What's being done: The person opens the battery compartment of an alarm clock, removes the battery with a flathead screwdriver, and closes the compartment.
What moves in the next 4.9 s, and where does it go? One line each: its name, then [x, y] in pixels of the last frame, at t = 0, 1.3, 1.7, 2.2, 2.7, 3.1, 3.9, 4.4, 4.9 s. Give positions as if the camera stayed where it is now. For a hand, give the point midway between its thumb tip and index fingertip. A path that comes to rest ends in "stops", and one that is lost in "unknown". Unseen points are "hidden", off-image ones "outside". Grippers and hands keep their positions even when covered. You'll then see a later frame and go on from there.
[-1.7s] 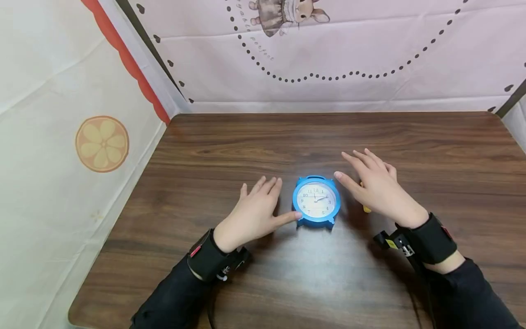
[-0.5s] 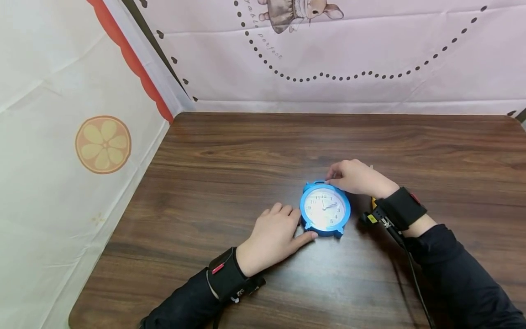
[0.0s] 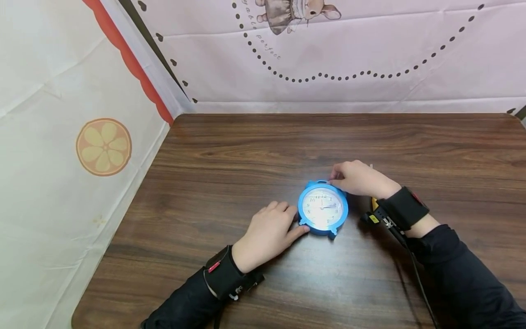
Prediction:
blue alarm clock: [323, 208] [319, 212] [318, 216] [320, 222] [320, 223] [321, 224] [325, 239] stops
left hand: [291, 225] [281, 208] [280, 207] [281, 209] [283, 213] [287, 224] [290, 238] stops
right hand: [319, 183] [336, 207] [335, 221] [332, 239] [334, 241] [334, 242] [338, 260] [342, 261] [342, 250]

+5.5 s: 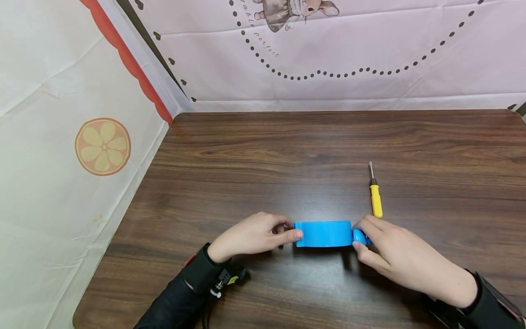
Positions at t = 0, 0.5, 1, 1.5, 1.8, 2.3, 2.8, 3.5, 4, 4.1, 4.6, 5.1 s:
blue alarm clock: [325, 234] [323, 224] [322, 219] [323, 224] [322, 225] stops
left hand: [284, 237] [279, 230] [278, 227] [279, 226] [278, 228] [284, 232] [283, 235] [280, 232] [292, 224] [294, 223] [307, 223] [303, 223]
right hand: [342, 240] [342, 228] [344, 219] [343, 217] [343, 217] [344, 213] [338, 211] stops

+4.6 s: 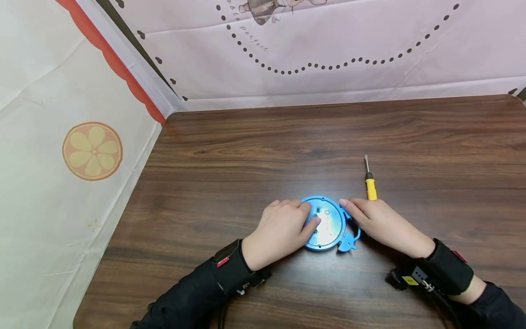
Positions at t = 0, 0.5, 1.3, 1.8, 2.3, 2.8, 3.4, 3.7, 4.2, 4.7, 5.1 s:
small blue battery cover: [310, 219] hidden hidden [306, 219] [300, 212] hidden hidden hidden hidden hidden [277, 183]
left hand: [300, 221] [296, 221] [297, 220] [293, 220] [288, 218] [283, 216] [287, 218] [287, 218] [287, 217] [284, 214] [264, 192]

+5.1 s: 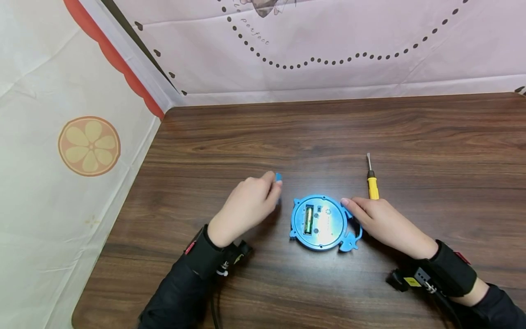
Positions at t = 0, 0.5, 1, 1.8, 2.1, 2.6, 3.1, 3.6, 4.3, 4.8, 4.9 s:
small blue battery cover: [278, 181] [264, 182] [262, 186] stops
left hand: [265, 190] [251, 185] [249, 186] [249, 187] [249, 187] [254, 188] [271, 215] [273, 242] [277, 235] [278, 223] [279, 218]

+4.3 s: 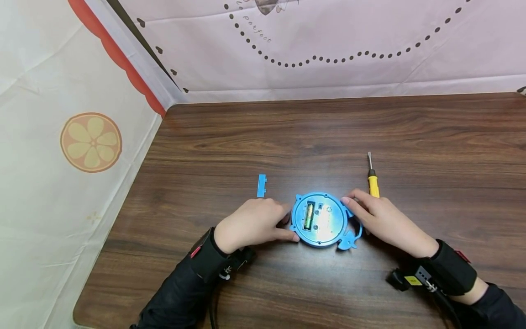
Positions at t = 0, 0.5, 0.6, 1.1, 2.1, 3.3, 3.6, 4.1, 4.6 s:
left hand: [278, 233] [278, 221] [280, 216] [282, 200] [291, 192] [295, 206] [295, 206] unknown
right hand: [332, 202] [334, 206] [335, 208] [339, 219] [335, 235] [379, 169] [376, 178] [365, 180] [363, 190]

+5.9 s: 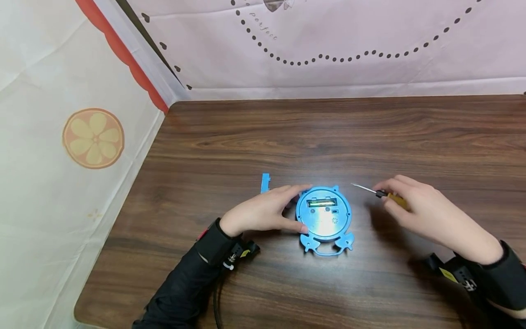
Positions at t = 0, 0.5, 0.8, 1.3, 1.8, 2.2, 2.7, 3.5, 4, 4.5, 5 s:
yellow-handled flathead screwdriver: [386, 195] [373, 209] [367, 206] [353, 194] hidden hidden hidden hidden hidden [336, 200] [347, 195]
right hand: [366, 195] [349, 213] [344, 211] [339, 201] [332, 192] [332, 193] [328, 192] [325, 190] [332, 193] [326, 200] [334, 201]

